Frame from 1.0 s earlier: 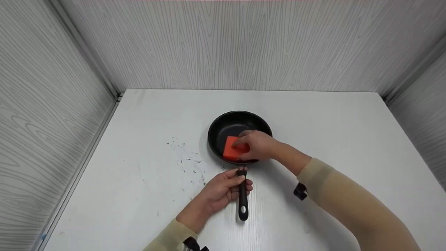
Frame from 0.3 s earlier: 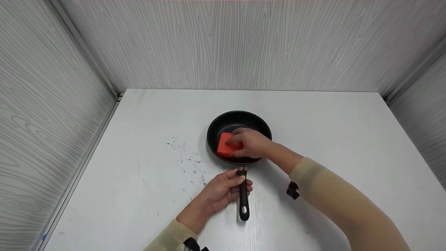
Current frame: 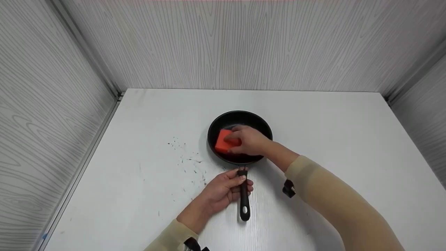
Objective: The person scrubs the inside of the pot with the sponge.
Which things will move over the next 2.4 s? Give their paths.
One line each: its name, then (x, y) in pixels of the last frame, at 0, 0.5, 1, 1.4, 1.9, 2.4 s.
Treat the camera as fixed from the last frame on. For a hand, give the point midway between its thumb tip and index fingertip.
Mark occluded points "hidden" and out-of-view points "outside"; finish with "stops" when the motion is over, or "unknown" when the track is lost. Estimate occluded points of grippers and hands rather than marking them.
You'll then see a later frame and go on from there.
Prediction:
orange sponge: (227, 142) (226, 137) (229, 134) (233, 133) (239, 132) (240, 133)
right hand: (224, 143) (223, 137) (226, 135) (230, 134) (236, 133) (238, 133)

